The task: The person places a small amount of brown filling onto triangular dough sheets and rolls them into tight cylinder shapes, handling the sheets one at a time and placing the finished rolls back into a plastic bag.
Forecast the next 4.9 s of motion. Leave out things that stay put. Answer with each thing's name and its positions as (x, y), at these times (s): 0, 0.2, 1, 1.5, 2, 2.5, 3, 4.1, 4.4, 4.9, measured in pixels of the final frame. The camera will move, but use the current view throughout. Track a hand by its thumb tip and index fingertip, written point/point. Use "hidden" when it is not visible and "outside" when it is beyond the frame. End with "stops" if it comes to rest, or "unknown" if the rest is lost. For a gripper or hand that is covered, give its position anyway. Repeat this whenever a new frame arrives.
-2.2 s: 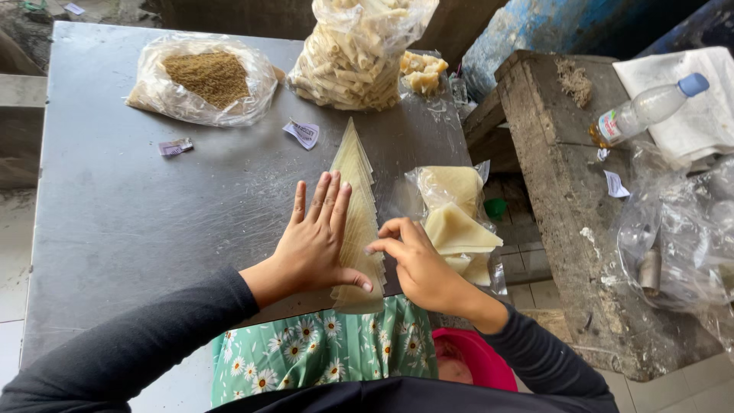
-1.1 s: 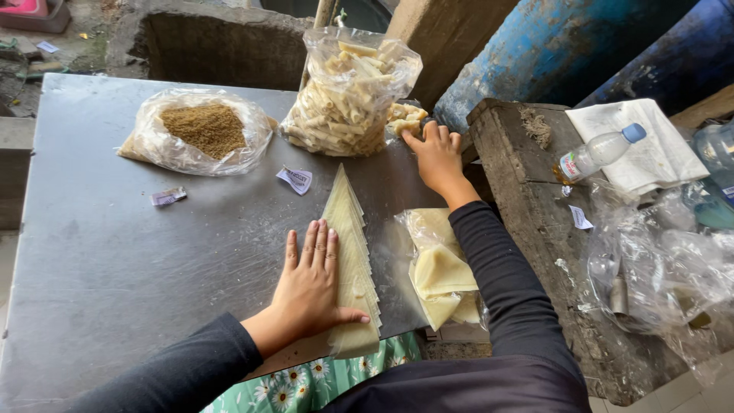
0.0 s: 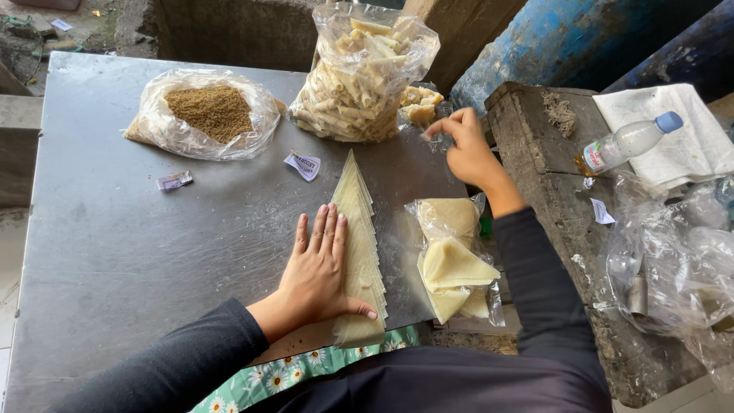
right hand: (458, 152)/(429, 137) (415, 217)/(370, 216) (397, 283)/(360, 279) (398, 269)/(360, 257) (390, 231)/(354, 218) (416, 219)/(366, 219) (397, 222)/(361, 228) (424, 166)/(384, 155) (453, 149)/(425, 126) (447, 158)/(413, 143)

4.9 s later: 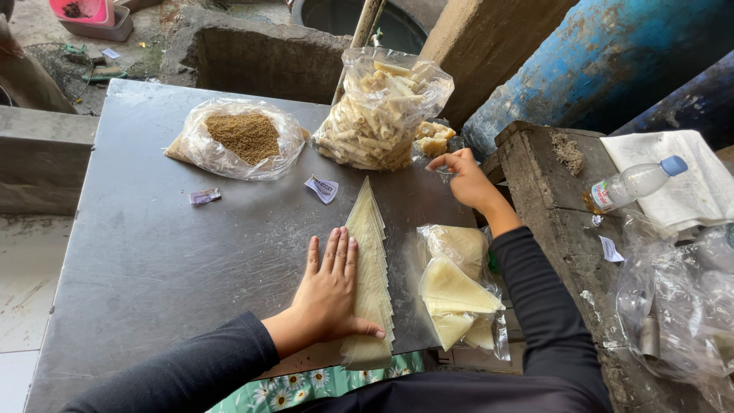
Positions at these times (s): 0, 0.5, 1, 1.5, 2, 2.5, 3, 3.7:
right hand: (457, 185)/(426, 169) (406, 213)/(367, 211) (401, 211)/(362, 208) (400, 186)/(372, 175) (457, 173)/(432, 153) (414, 203)/(368, 192) (395, 198)/(364, 190) (405, 197)/(385, 187)

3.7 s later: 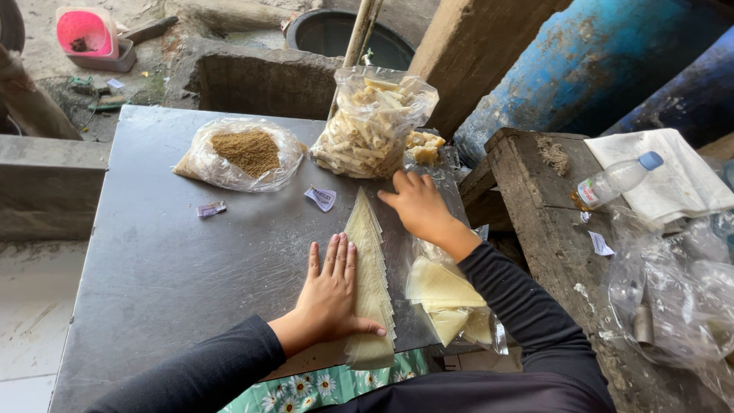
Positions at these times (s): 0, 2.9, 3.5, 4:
right hand: (398, 203)/(379, 194) outside (477, 390)/(479, 373) (336, 370)/(335, 368)

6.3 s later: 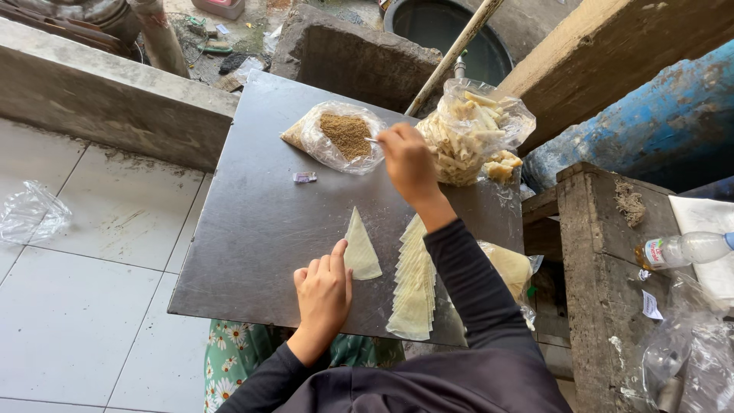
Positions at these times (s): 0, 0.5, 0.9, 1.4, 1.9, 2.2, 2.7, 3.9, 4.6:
small purple-and-white paper scoop: (373, 140) (353, 136) (356, 137) (354, 139) (363, 140) (361, 140) (365, 140) (374, 249) (366, 268)
left hand: (350, 271)/(341, 240) (353, 273)/(337, 239) (352, 274)/(338, 239) (352, 273)/(339, 238) (366, 160)/(336, 133) (355, 146)/(339, 125) (342, 196)/(324, 172) (352, 278)/(339, 249) (347, 275)/(334, 246)
right hand: (384, 143)/(381, 142) (354, 134)/(354, 128) (361, 126)/(359, 126) (361, 132)/(357, 131) (370, 146)/(368, 141) (373, 157)/(376, 142) (378, 138)/(374, 133) (387, 250)/(381, 245) (381, 269)/(380, 263)

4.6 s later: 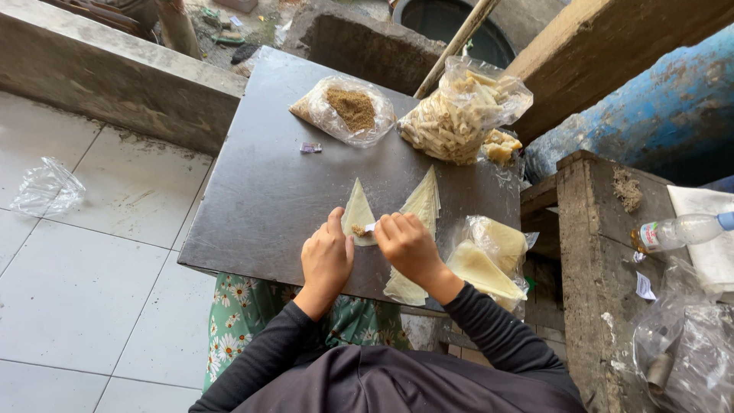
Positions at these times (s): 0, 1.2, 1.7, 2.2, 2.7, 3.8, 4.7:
small purple-and-white paper scoop: (368, 228) (364, 124) stops
left hand: (350, 237)/(338, 208) (362, 236)/(358, 208) (368, 235)/(365, 204) (367, 235)/(365, 203) (360, 241)/(367, 215) (359, 228)/(365, 203) (359, 223)/(365, 199)
right hand: (382, 230)/(382, 224) (386, 167)/(392, 159) (384, 238)/(389, 236) (375, 236)/(374, 228) (370, 243)/(365, 232) (374, 223)/(374, 220) (375, 223)/(373, 219)

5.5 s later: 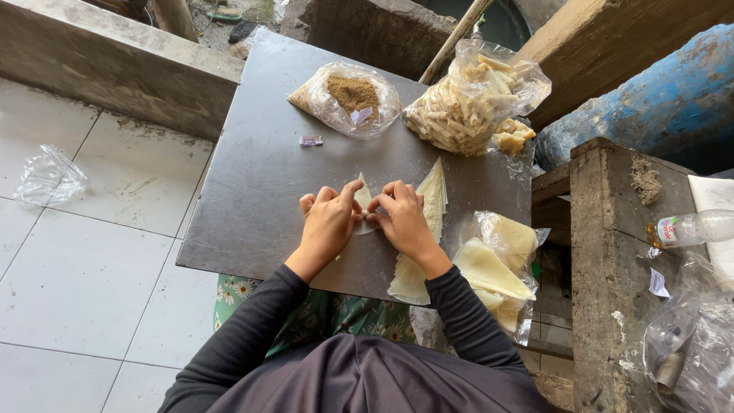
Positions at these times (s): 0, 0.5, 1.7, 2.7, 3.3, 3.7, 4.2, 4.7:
small purple-and-white paper scoop: (361, 116) (361, 116) (361, 116) (361, 116) (361, 116) (361, 116) (357, 114) (372, 103)
triangular dough sheet: (364, 205) (364, 199) (362, 183) (359, 170) (506, 66) (487, 62) hidden hidden
left hand: (356, 212)/(358, 185) (359, 203)/(357, 181) (360, 184)/(338, 144) (352, 228)/(333, 186) (351, 228)/(331, 186) (350, 229)/(329, 187) (346, 223)/(325, 184) (347, 224)/(326, 185)
right hand: (370, 216)/(372, 209) (369, 205)/(371, 199) (368, 162)/(378, 155) (366, 164)/(369, 159) (494, 72)/(496, 70) (494, 72)/(494, 70) (368, 112)/(347, 106) (373, 110)/(373, 109)

